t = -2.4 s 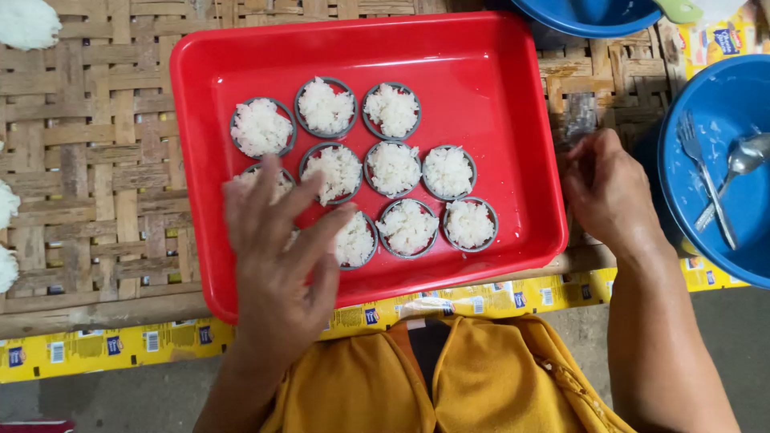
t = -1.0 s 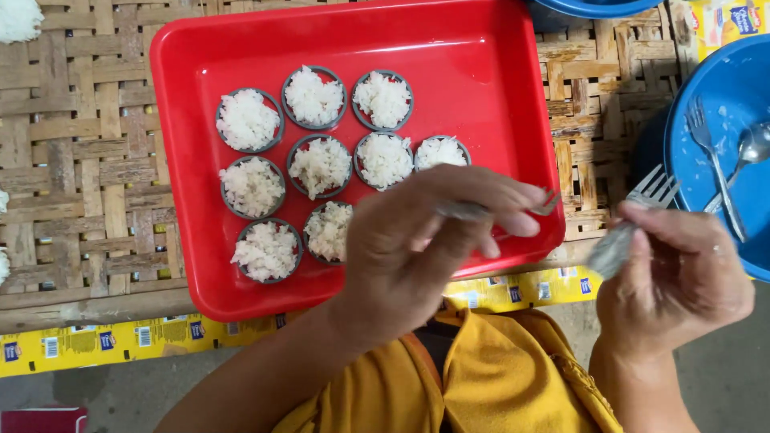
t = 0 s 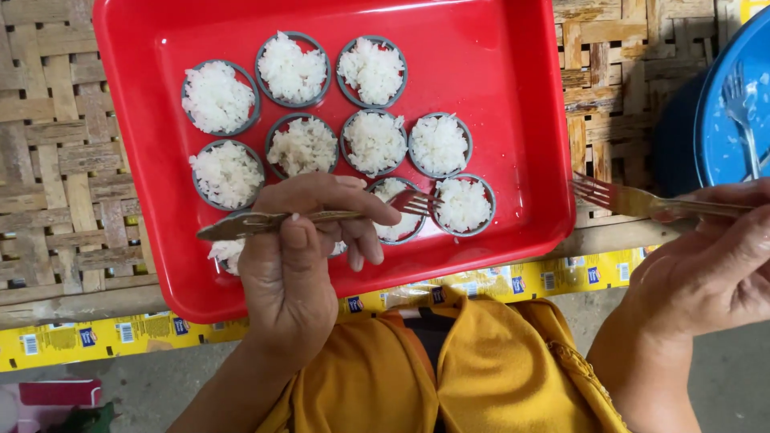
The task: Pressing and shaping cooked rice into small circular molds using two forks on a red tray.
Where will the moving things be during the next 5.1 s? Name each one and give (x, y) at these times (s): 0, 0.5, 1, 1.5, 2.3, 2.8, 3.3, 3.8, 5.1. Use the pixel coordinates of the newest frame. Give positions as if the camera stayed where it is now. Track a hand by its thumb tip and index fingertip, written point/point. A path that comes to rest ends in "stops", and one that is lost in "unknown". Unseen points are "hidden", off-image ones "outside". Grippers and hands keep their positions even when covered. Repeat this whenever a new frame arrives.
metal fork with ornate openwork handle: (315, 216) (385, 212) (388, 220) (375, 224) (397, 221) (394, 224) (382, 235) (381, 243) (422, 231)
metal fork with solid engraved handle: (686, 207) (610, 193) (618, 195) (615, 213) (609, 194) (612, 195) (602, 202) (601, 198) (621, 198)
left hand: (296, 220)/(375, 215) (412, 211)/(426, 217) (406, 216)/(420, 219) (399, 218)/(413, 229) (417, 218)/(431, 224) (413, 220)/(427, 222) (401, 230)/(412, 235) (401, 236)/(411, 238) (440, 227)/(450, 230)
right hand: (769, 215)/(737, 188) (601, 176)/(645, 189) (615, 174)/(661, 191) (601, 195)/(646, 208) (600, 175)/(647, 188) (612, 176)/(659, 193) (587, 184)/(628, 196) (590, 177)/(626, 192) (628, 170)/(671, 192)

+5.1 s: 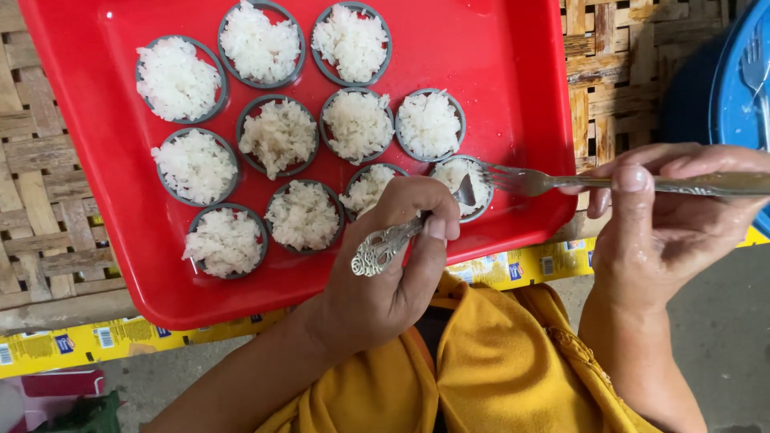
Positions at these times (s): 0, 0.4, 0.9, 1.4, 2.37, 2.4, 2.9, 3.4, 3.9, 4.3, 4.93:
metal fork with ornate openwork handle: (414, 225) (404, 223) (402, 226) (394, 235) (374, 236) (375, 232) (376, 228) (380, 226) (381, 226) (380, 226) (351, 250)
metal fork with solid engraved handle: (626, 183) (630, 188) (624, 195) (622, 199) (615, 212) (614, 214) (614, 217) (630, 190) (628, 188) (606, 205) (598, 206)
left hand: (434, 220)/(445, 223) (423, 218)/(436, 222) (421, 224)/(422, 235) (415, 228)/(421, 233) (398, 224)/(406, 229) (399, 222)/(408, 227) (396, 219)/(405, 229) (402, 217)/(410, 220) (400, 218)/(412, 220) (398, 219)/(411, 222) (378, 235)/(380, 243)
right hand: (635, 153)/(680, 178) (638, 163)/(682, 184) (629, 169)/(677, 186) (614, 175)/(653, 186) (603, 184)/(640, 202) (605, 185)/(642, 203) (602, 191)/(645, 208) (651, 166)/(680, 195) (648, 166)/(681, 185) (595, 174)/(629, 199) (593, 178)/(628, 200)

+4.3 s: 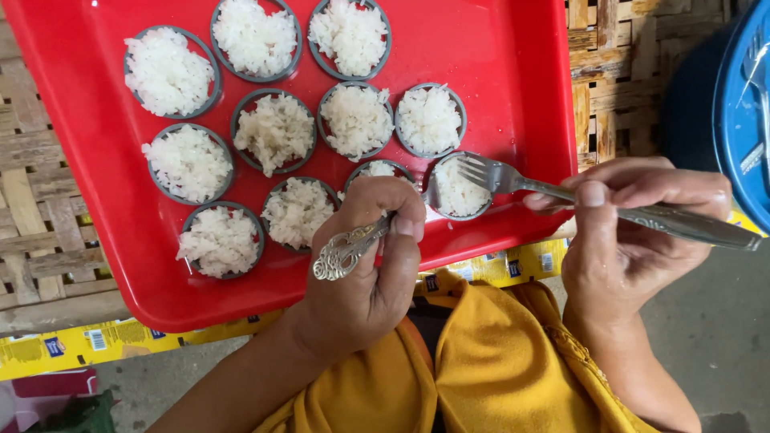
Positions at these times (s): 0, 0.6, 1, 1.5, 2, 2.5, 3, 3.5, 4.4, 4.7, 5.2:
metal fork with ornate openwork handle: (379, 226) (350, 250) (349, 245) (375, 240) (368, 235) (380, 225) (376, 240) (390, 239) (376, 238) (354, 248) (390, 181)
metal fork with solid engraved handle: (608, 206) (600, 207) (600, 217) (632, 189) (636, 172) (624, 171) (613, 169) (617, 206) (619, 173) (630, 150) (617, 118)
left hand: (398, 219)/(411, 222) (377, 236)/(380, 244) (385, 230)/(387, 248) (402, 228)/(410, 242) (393, 226)/(401, 231) (403, 214)/(415, 224) (398, 234)/(408, 240) (413, 234)/(418, 243) (400, 233)/(406, 245) (385, 240)/(399, 246) (410, 179)/(426, 188)
right hand: (597, 175)/(631, 200) (595, 178)/(630, 201) (591, 188)/(624, 214) (633, 160)/(665, 184) (654, 154)/(667, 180) (635, 146)/(653, 168) (606, 147)/(643, 156) (614, 188)/(657, 188) (623, 149)/(657, 159) (659, 124)/(693, 134) (634, 85)/(665, 99)

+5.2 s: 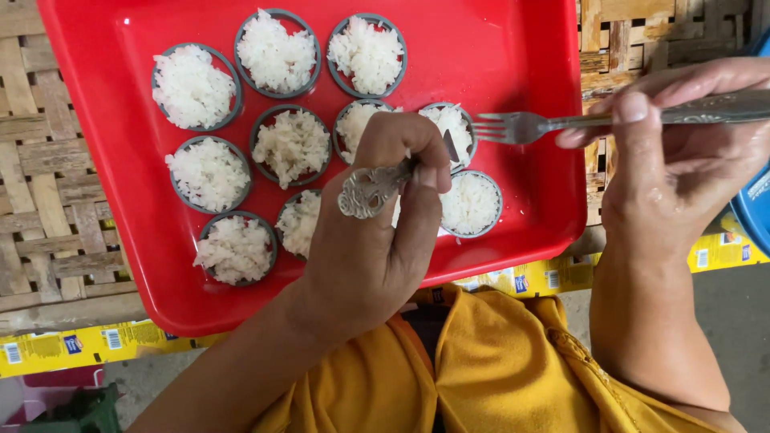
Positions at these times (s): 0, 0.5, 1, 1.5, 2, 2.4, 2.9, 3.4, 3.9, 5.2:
metal fork with ornate openwork handle: (402, 171) (380, 180) (367, 187) (372, 184) (383, 191) (378, 189) (373, 189) (371, 187) (366, 182) (340, 186)
metal fork with solid engraved handle: (623, 118) (628, 116) (624, 126) (622, 139) (621, 130) (625, 135) (621, 136) (623, 96) (614, 96) (604, 95)
left hand: (421, 169)/(436, 178) (396, 173)/(416, 188) (391, 177)/(409, 195) (395, 173)/(412, 191) (406, 180)/(421, 192) (395, 184)/(413, 194) (393, 178)/(408, 198) (397, 175)/(416, 189) (389, 170)/(407, 193) (367, 172)/(387, 186)
right hand: (640, 86)/(671, 99) (620, 90)/(661, 100) (602, 108)/(644, 111) (622, 112)/(665, 114) (634, 101)/(672, 107) (637, 107)/(682, 112) (622, 113)/(668, 110) (611, 72)/(659, 80) (592, 73)/(638, 78) (583, 69)/(627, 76)

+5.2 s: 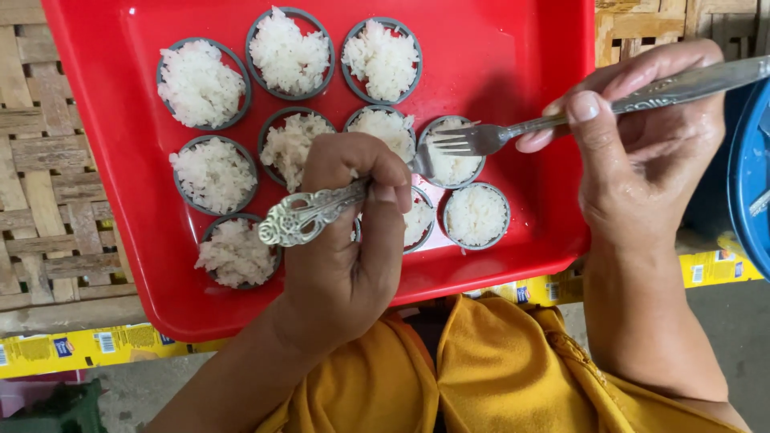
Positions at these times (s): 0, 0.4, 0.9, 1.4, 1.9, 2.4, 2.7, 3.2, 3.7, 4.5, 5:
metal fork with ornate openwork handle: (353, 194) (361, 187) (370, 197) (288, 232) (284, 251) (285, 256) (286, 257) (282, 273) (276, 277) (255, 300) (258, 288)
metal fork with solid engraved handle: (602, 109) (610, 130) (611, 140) (601, 170) (556, 204) (564, 171) (541, 171) (562, 171) (566, 170) (503, 192) (541, 188)
left hand: (378, 180)/(397, 194) (381, 183)/(401, 190) (395, 187)/(412, 201) (325, 218)/(333, 220) (316, 235)/(325, 243) (315, 241)/(329, 253) (315, 243)/(327, 251) (313, 260)/(324, 264) (303, 261)/(311, 271) (285, 282)/(293, 290) (289, 266)/(300, 277)
right hand: (581, 85)/(622, 91) (598, 106)/(642, 109) (602, 120)/(647, 121) (575, 156)/(622, 150) (535, 198)/(572, 192) (546, 155)/(584, 157) (521, 159)/(557, 157) (547, 153)/(586, 158) (551, 153)/(589, 156) (481, 180)/(515, 177) (519, 170)/(557, 168)

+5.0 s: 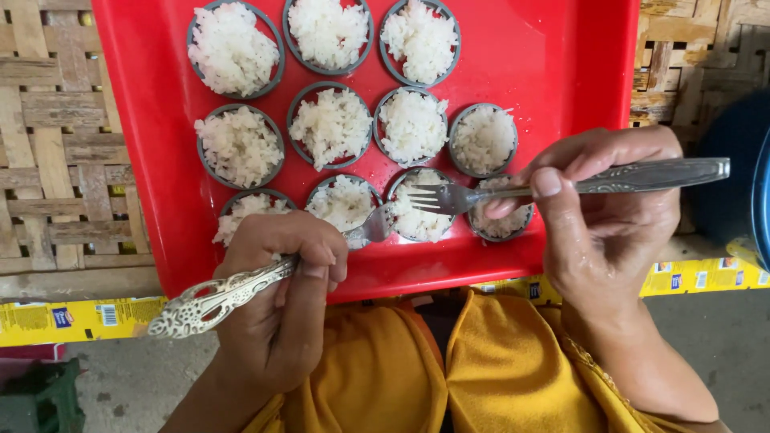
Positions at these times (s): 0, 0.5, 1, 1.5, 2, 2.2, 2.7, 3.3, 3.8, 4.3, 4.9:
metal fork with ornate openwork handle: (279, 269) (278, 273) (284, 264) (283, 263) (286, 271) (287, 273) (287, 270) (284, 269) (299, 275) (330, 269) (329, 265)
metal fork with solid engraved handle: (568, 186) (553, 186) (560, 191) (556, 208) (556, 212) (536, 202) (548, 205) (587, 215) (590, 219) (592, 215) (598, 222)
left hand: (311, 249)/(322, 261) (312, 252)/(318, 267) (313, 245)/(323, 257) (315, 245)/(322, 256) (320, 251)/(329, 267) (319, 255)/(329, 268) (316, 252)/(330, 266) (318, 250)/(330, 267) (333, 260)/(345, 274) (360, 256)/(373, 268) (359, 253)/(368, 266)
right hand: (546, 167)/(586, 168) (529, 167)/(567, 171) (541, 170)/(584, 174) (535, 193)/(572, 193) (538, 197)/(578, 193) (513, 189)/(551, 185) (520, 199)/(557, 192) (575, 204)/(612, 204) (575, 207)/(615, 206) (596, 192)/(643, 202) (589, 195)/(611, 230)

